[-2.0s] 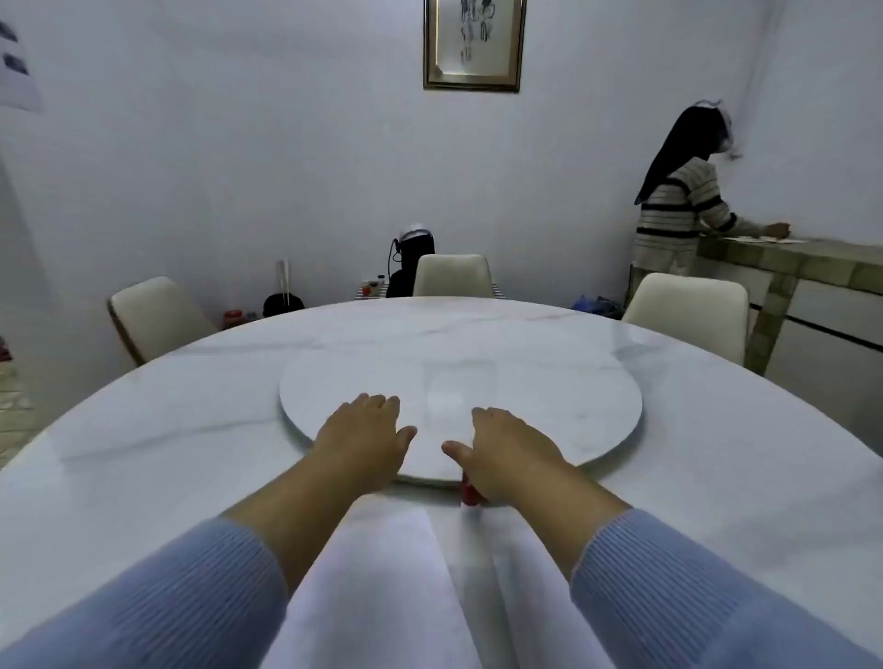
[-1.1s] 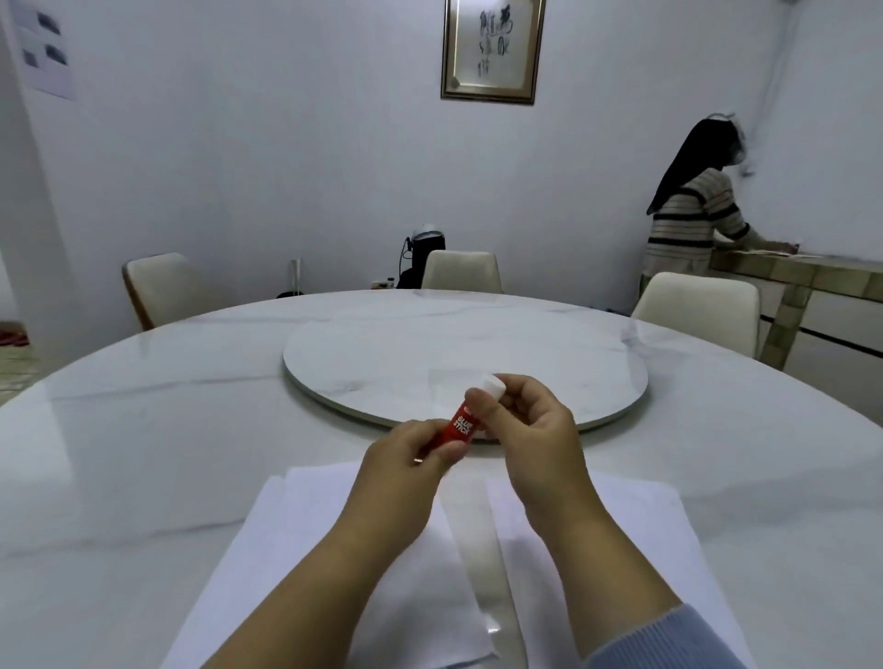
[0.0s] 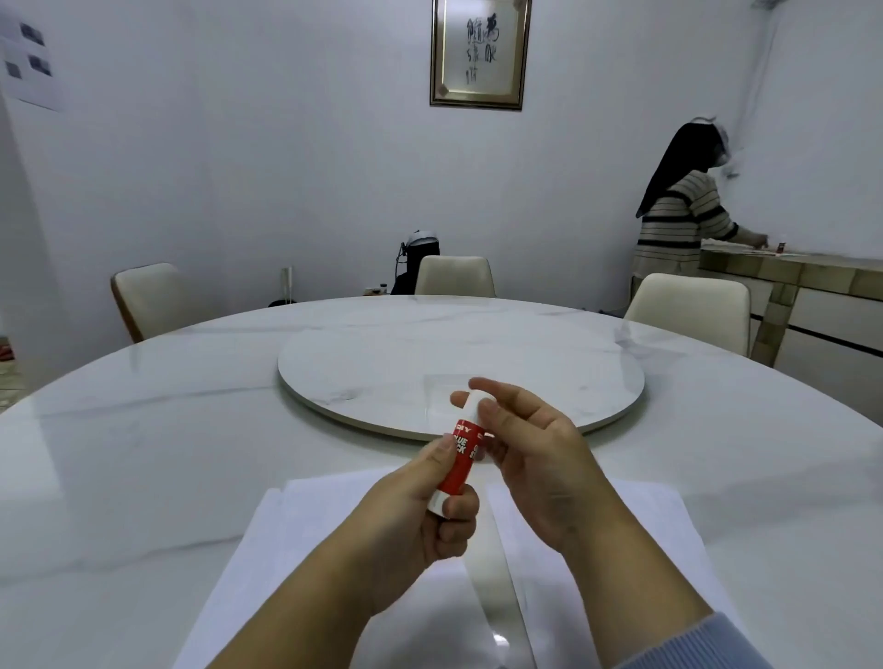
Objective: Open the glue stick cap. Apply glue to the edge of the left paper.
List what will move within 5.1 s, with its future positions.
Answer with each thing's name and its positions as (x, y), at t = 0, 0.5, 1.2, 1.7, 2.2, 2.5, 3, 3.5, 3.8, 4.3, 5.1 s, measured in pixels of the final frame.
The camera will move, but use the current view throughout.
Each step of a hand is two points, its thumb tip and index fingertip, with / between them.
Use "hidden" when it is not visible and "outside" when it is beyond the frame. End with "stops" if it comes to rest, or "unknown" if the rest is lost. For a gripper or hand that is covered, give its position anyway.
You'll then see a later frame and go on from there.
red glue stick: (457, 461) (401, 431) (404, 432) (420, 431) (410, 424) (418, 428) (409, 424) (414, 423) (417, 423) (537, 401) (476, 463)
white glue stick cap: (477, 406) (475, 455) hidden hidden hidden hidden hidden hidden hidden (478, 469) (478, 469)
left hand: (459, 436)/(489, 468) (401, 427)/(423, 432) (414, 425)/(415, 420) (432, 435)/(427, 419) (423, 428)/(421, 411) (426, 432)/(432, 417) (423, 425)/(428, 411) (423, 426)/(432, 409) (431, 426)/(427, 408) (411, 523)/(375, 457) (433, 544)/(432, 487)
right hand: (479, 407)/(463, 383) (467, 455)/(472, 438) (401, 487)/(432, 468) (453, 443)/(423, 479) (436, 448)/(420, 464) (460, 425)/(412, 490) (451, 436)/(425, 472) (460, 422)/(445, 497) (464, 421)/(424, 456) (568, 403)/(554, 422) (473, 445)/(470, 452)

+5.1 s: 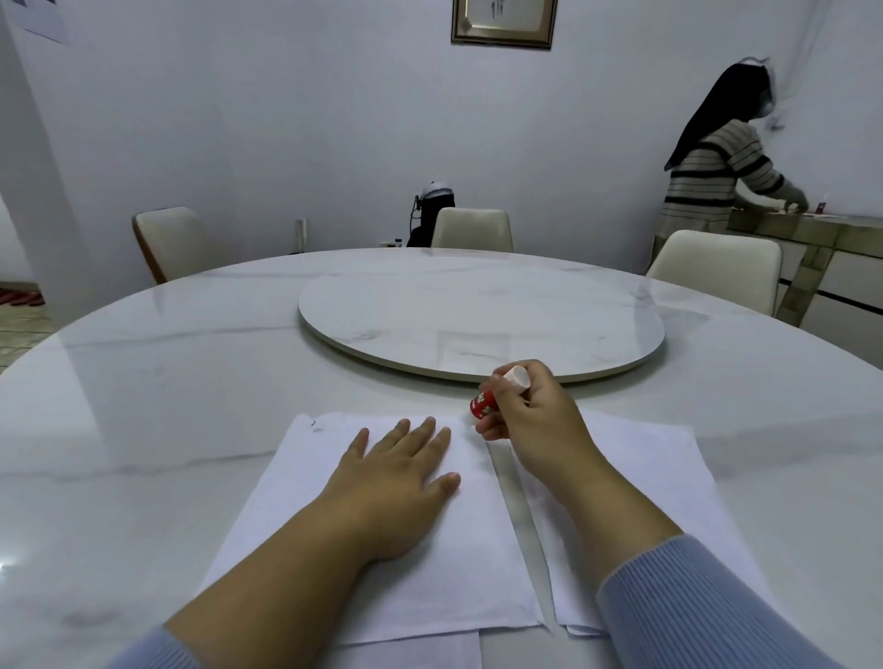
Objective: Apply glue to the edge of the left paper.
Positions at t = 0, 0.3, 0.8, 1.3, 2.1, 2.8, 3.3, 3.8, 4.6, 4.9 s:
red glue stick: (495, 395) (486, 419) (569, 465) (572, 420) (526, 494) (546, 407) (458, 418) (514, 541) (535, 413) (474, 433)
white paper sheet: (379, 527) (379, 527) (386, 520) (381, 508) (360, 521) (388, 543) (367, 539) (368, 538) (371, 528) (372, 528)
white paper sheet: (414, 654) (414, 654) (414, 654) (396, 639) (361, 668) stops
left hand: (451, 466)/(451, 417) (441, 460)/(446, 415) (447, 476)/(452, 427) (430, 464)/(454, 417) (466, 491)/(446, 428) (434, 470)/(426, 418) (442, 483)/(436, 427) (442, 482)/(435, 428) (459, 495)/(457, 432) (449, 491)/(449, 435)
right hand: (493, 377)/(489, 384) (486, 398)/(481, 404) (580, 426)/(577, 441) (590, 407)/(576, 401) (516, 456)/(505, 464) (574, 393)/(563, 385) (462, 426)/(442, 416) (516, 499)/(499, 514) (562, 400)/(546, 396) (489, 438)/(463, 430)

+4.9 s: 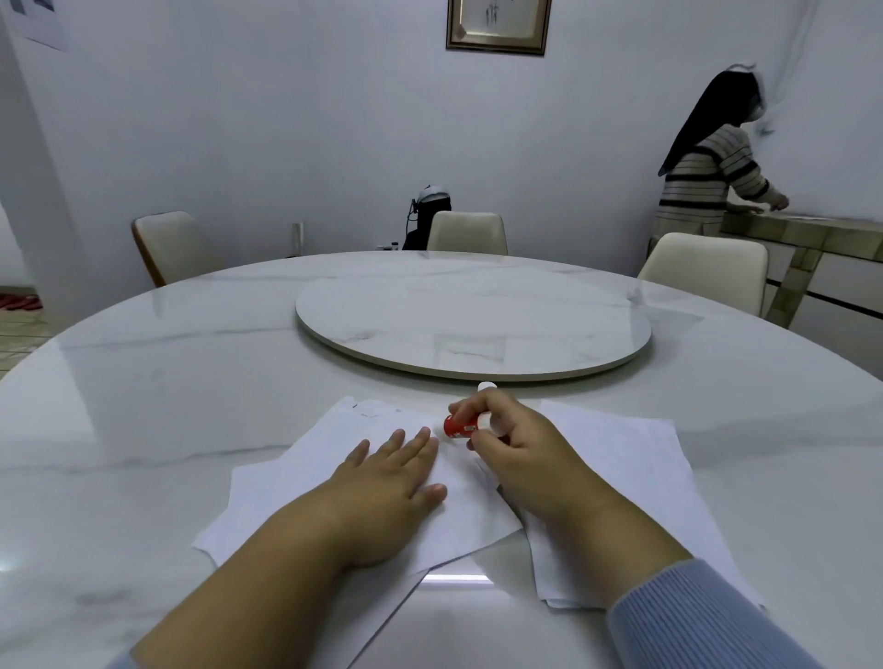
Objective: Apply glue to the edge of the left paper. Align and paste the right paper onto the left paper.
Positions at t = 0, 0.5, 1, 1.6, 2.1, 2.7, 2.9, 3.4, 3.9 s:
red glue stick: (462, 425) (519, 454) (533, 341) (517, 368) stops
white paper sheet: (366, 513) (365, 515) (353, 519) (354, 517) (352, 521) (361, 537) stops
white paper sheet: (628, 490) (628, 490) (628, 490) (628, 490) (615, 526) (640, 444) (623, 346) (405, 383) (374, 480)
left hand: (440, 481)/(440, 429) (437, 482)/(443, 429) (442, 497)/(462, 434) (442, 499)/(465, 439) (447, 499)/(468, 437) (448, 398)/(472, 388) (357, 350)/(425, 345) (348, 427)/(368, 387) (290, 512)/(299, 484)
right hand: (477, 429)/(452, 422) (538, 421)/(529, 426) (520, 362)/(562, 340) (521, 372)/(572, 361) (572, 489)/(556, 405) (628, 391)/(624, 369) (655, 290)/(617, 283) (486, 340)/(498, 304) (452, 494)/(449, 456)

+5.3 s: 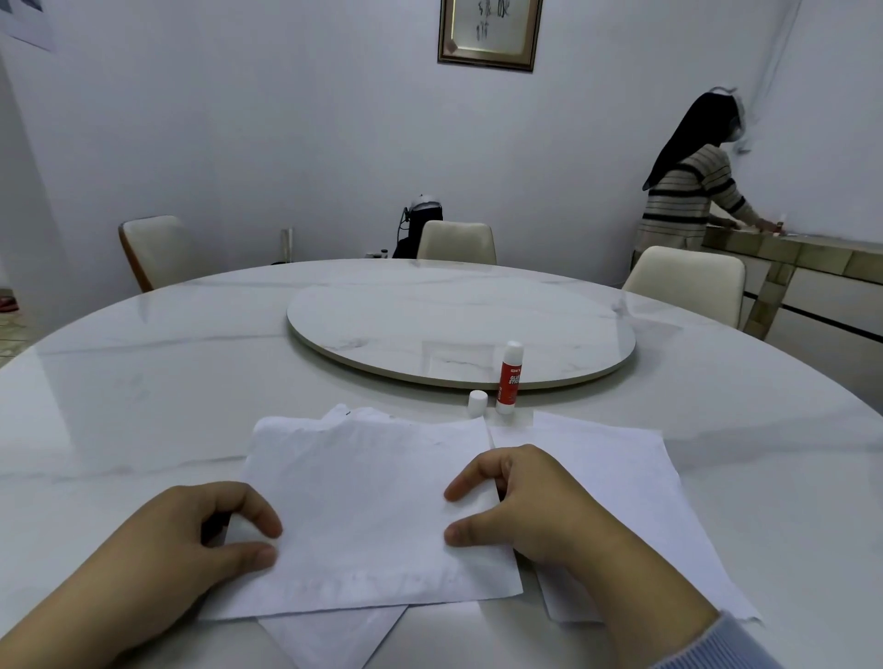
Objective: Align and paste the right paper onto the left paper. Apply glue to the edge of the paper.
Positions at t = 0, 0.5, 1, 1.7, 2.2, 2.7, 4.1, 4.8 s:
white paper sheet: (373, 517) (374, 517) (372, 533) (379, 529) (377, 530) (393, 515) (537, 360) (556, 366)
left hand: (276, 562)/(282, 530) (278, 563)/(284, 530) (278, 558)/(295, 529) (350, 495)/(342, 435) (352, 498)/(313, 432) (349, 497)/(311, 430) (379, 503)/(364, 433) (372, 500)/(349, 436)
right hand: (437, 537)/(442, 498) (439, 534)/(443, 496) (441, 540)/(451, 472) (422, 485)/(439, 436) (420, 484)/(451, 426) (433, 473)/(473, 392) (574, 358)/(573, 378) (490, 366)/(501, 384)

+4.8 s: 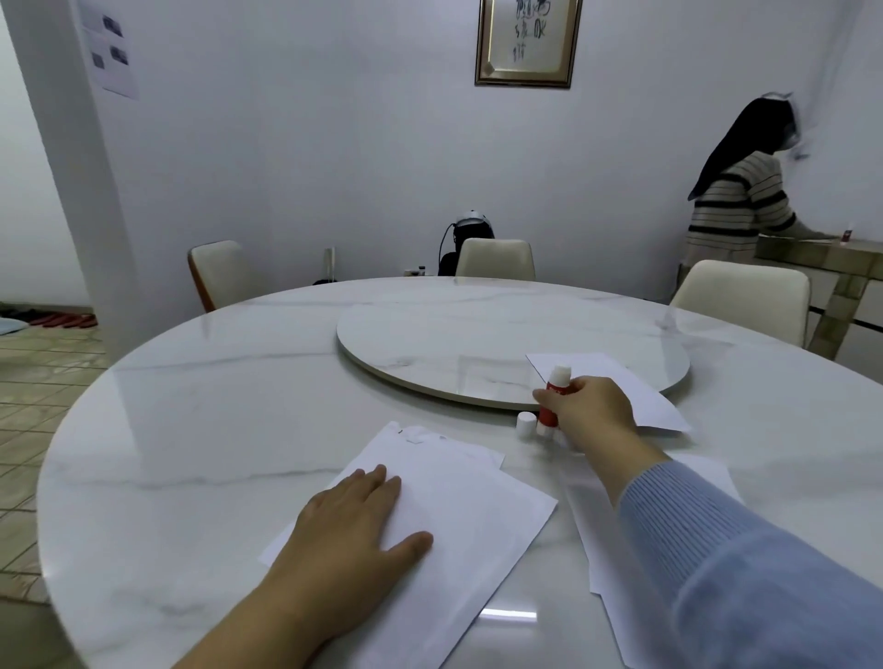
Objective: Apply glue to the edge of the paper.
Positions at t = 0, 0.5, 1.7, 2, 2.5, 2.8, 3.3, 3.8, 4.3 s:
red glue stick: (553, 401) (518, 415) (524, 425) (515, 438) (487, 449) (516, 495) (578, 437) (532, 438) (546, 483)
white paper sheet: (421, 552) (382, 564) (374, 555) (430, 591) (437, 590) (429, 589) (406, 579) (413, 555) (407, 546)
white paper sheet: (410, 450) (414, 457) (447, 454) (396, 467) (360, 485) (360, 485) (367, 480) (448, 459) (450, 455)
left hand: (426, 521)/(402, 456) (480, 522)/(474, 465) (449, 493)/(435, 439) (466, 553)/(462, 471) (458, 504)/(450, 451) (449, 501)/(445, 450) (467, 499)/(469, 443) (482, 561)/(503, 490) (503, 557)/(503, 484)
right hand: (538, 388)/(550, 406) (501, 409)/(526, 399) (525, 410)/(523, 409) (515, 417)/(511, 422) (474, 456)/(471, 436) (512, 489)/(498, 490) (583, 426)/(574, 423) (529, 447)/(514, 434) (541, 484)/(525, 486)

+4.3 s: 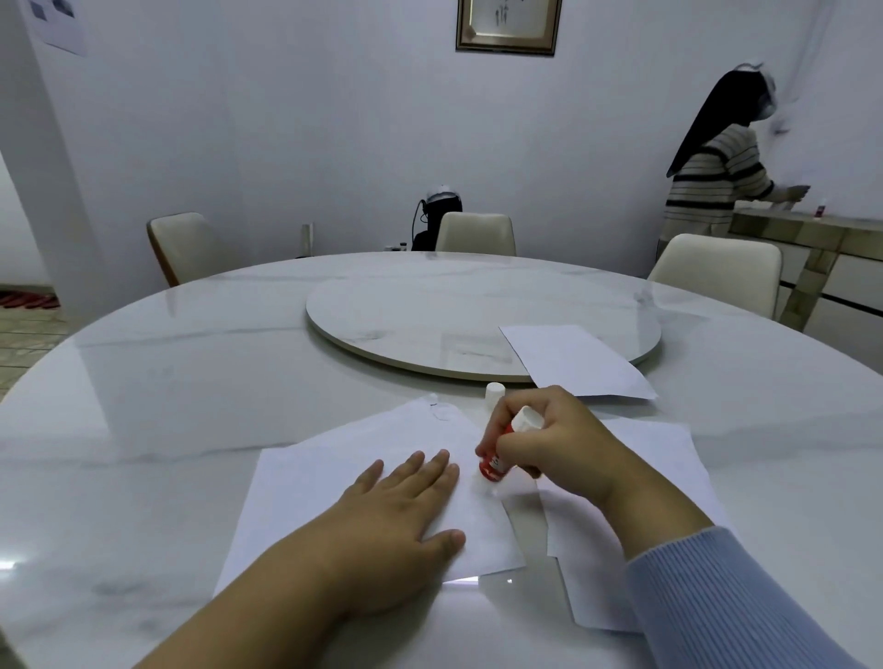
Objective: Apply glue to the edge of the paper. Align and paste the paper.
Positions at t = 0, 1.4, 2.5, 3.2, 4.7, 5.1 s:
red glue stick: (505, 450) (484, 456) (526, 365) (517, 366) stops
white paper sheet: (366, 517) (418, 548) (387, 541) (391, 541) (398, 558) (398, 558)
white paper sheet: (642, 490) (642, 490) (642, 490) (648, 531) (441, 384) (419, 458)
left hand: (462, 525)/(466, 453) (407, 488)/(383, 432) (421, 492)/(353, 433) (437, 531)/(399, 459) (360, 444)/(355, 348) (325, 475)/(340, 451)
right hand: (500, 451)/(484, 453) (486, 446)/(468, 451) (534, 393)/(505, 395) (637, 505)/(606, 438) (481, 391)/(556, 333) (494, 445)/(490, 411)

